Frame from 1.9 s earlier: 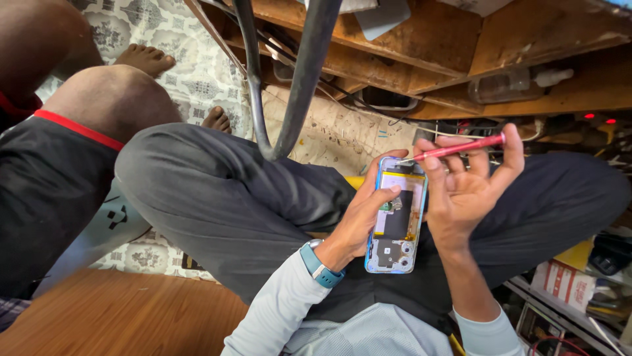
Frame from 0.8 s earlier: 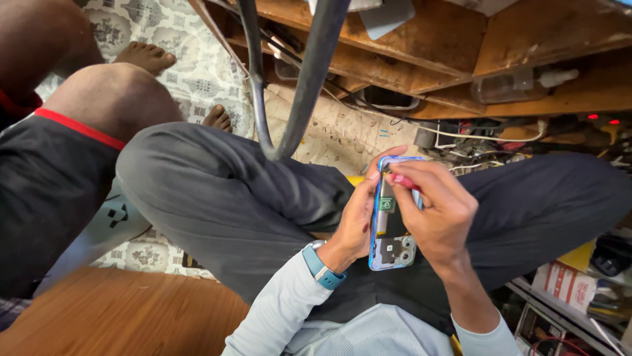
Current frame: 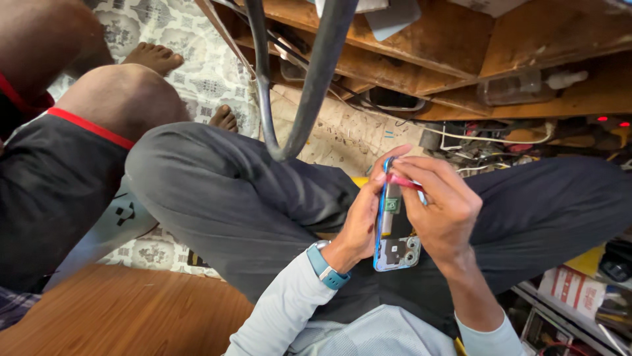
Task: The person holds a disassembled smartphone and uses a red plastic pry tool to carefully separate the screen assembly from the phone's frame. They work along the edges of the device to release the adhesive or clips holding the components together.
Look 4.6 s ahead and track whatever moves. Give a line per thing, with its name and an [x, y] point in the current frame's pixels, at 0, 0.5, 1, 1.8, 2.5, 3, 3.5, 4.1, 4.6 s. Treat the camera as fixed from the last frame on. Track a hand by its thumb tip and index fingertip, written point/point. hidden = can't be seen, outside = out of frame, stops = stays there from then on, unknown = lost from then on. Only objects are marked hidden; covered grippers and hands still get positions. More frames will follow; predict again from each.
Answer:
red screwdriver-like pry tool: [403, 182] [413, 222] [507, 186] [514, 172] [485, 171] [462, 177] [472, 176] [470, 179] [471, 168]
right hand: [405, 173]/[408, 160] [404, 200]/[416, 188] [480, 172]/[513, 162] [487, 170]/[580, 176] [463, 169]/[535, 168] [441, 175]/[483, 176] [474, 180]/[504, 175] [471, 178]/[506, 166] [472, 167]/[506, 157]

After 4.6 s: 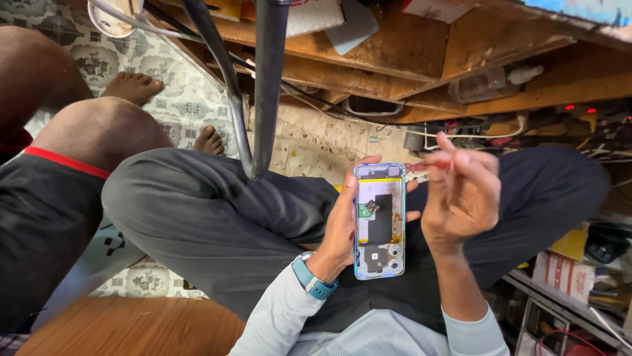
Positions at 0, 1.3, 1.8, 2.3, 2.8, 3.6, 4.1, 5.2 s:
red screwdriver-like pry tool: [434, 166] [442, 174] [427, 176] [414, 180] [416, 178] [428, 178] [430, 161] [375, 206]
left hand: [349, 175]/[379, 157] [345, 175]/[375, 155] [344, 178]/[371, 161] [346, 176]/[373, 159] [348, 173]/[377, 157] [346, 173]/[377, 151] [343, 173]/[374, 151] [340, 175]/[367, 151]
right hand: [436, 165]/[463, 153] [423, 176]/[481, 169] [414, 180]/[451, 177] [404, 176]/[435, 167] [412, 176]/[443, 178] [429, 177]/[456, 168] [432, 164]/[459, 150] [372, 204]/[374, 193]

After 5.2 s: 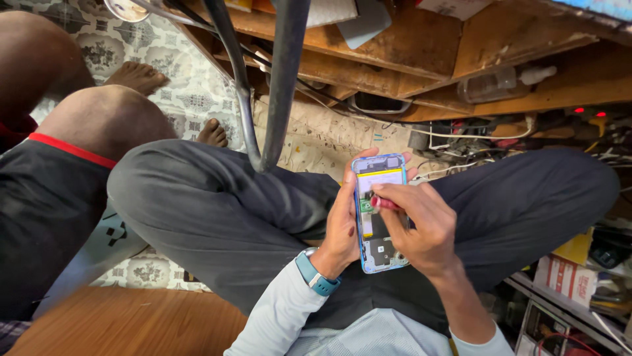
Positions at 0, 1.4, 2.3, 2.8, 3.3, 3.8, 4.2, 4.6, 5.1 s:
red screwdriver-like pry tool: [383, 203] [487, 180] [452, 154] [474, 169] [395, 180] [398, 189] [465, 168] [459, 153] [449, 147]
right hand: [380, 201]/[383, 190] [458, 164]/[467, 154] [430, 159]/[491, 136] [450, 170]/[509, 155] [409, 176]/[404, 164] [398, 192]/[401, 183] [438, 160]/[445, 152] [434, 156]/[505, 145] [436, 148]/[484, 127]

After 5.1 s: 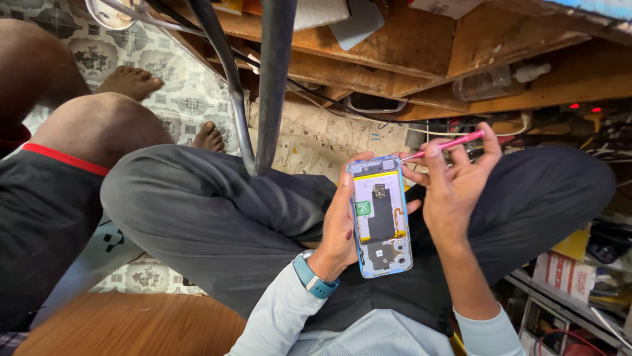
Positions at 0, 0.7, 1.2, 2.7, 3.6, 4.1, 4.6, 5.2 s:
opened blue smartphone: [380, 217] [379, 214] [382, 217] [380, 216] [385, 223] [386, 227] [386, 226] [392, 237]
red screwdriver-like pry tool: [444, 146] [394, 169] [386, 172] [413, 187] [425, 158] [401, 178] [402, 169] [437, 177]
left hand: [346, 172]/[375, 154] [346, 173]/[372, 154] [355, 175]/[378, 157] [350, 173]/[377, 154] [364, 179]/[382, 147] [369, 182]/[391, 154] [368, 178]/[390, 150] [378, 186]/[396, 184]
right hand: [431, 148]/[479, 126] [402, 168]/[399, 158] [400, 173]/[408, 164] [410, 194]/[413, 182] [411, 164]/[463, 140] [399, 179]/[413, 168] [402, 170]/[429, 155] [419, 186]/[415, 177]

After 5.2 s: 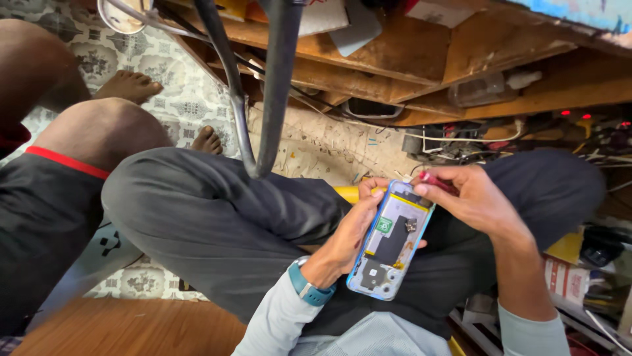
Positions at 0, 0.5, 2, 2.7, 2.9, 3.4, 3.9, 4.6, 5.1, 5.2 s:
opened blue smartphone: [391, 240] [402, 211] [361, 147] [360, 156] [359, 155] [355, 150] [349, 152] [355, 150] stops
red screwdriver-like pry tool: [434, 181] [491, 183] [472, 181] [466, 202] [471, 197] [473, 169] [466, 176] [497, 179] [497, 161] [491, 177]
left hand: [377, 190]/[394, 188] [335, 151]/[393, 153] [376, 159]/[379, 120] [377, 166]/[374, 123] [383, 174]/[370, 124] [378, 170]/[369, 123] [375, 165]/[366, 126] [380, 168]/[369, 123] stops
right hand: [417, 190]/[412, 181] [464, 188]/[457, 179] [450, 177]/[524, 174] [441, 181]/[508, 209] [447, 179]/[515, 203] [455, 171]/[526, 163] [445, 165]/[515, 174] [485, 175]/[552, 153] [473, 162]/[474, 158] [474, 168]/[476, 164]

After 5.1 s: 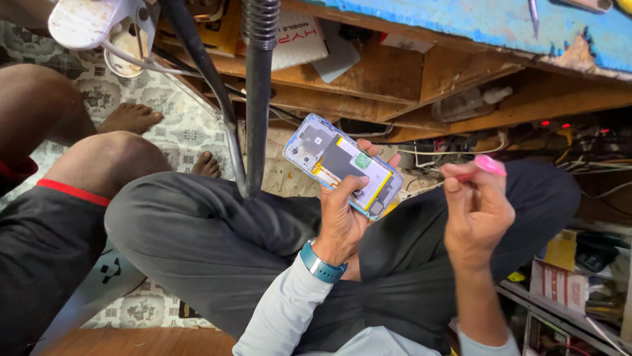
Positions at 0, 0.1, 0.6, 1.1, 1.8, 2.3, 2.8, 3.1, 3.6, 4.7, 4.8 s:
red screwdriver-like pry tool: [472, 171] [468, 186] [454, 198] [460, 195] [457, 180] [439, 206] [440, 183] [456, 195] [444, 188] [407, 199] [404, 197]
left hand: [366, 181]/[353, 142] [365, 181]/[354, 142] [364, 182]/[355, 144] [367, 183]/[355, 141] [367, 181]/[354, 143] [365, 180]/[352, 144] [361, 179]/[360, 142] [362, 180]/[351, 140] [362, 180]/[340, 140] [367, 180]/[353, 143] [369, 181]/[354, 144]
right hand: [450, 172]/[451, 169] [452, 178]/[453, 175] [438, 190]/[463, 190] [442, 187]/[467, 187] [447, 174]/[457, 169] [417, 189]/[443, 199] [437, 180]/[442, 174] [441, 186]/[461, 186] [430, 181]/[448, 181] [403, 186]/[400, 167] [404, 189]/[399, 173]

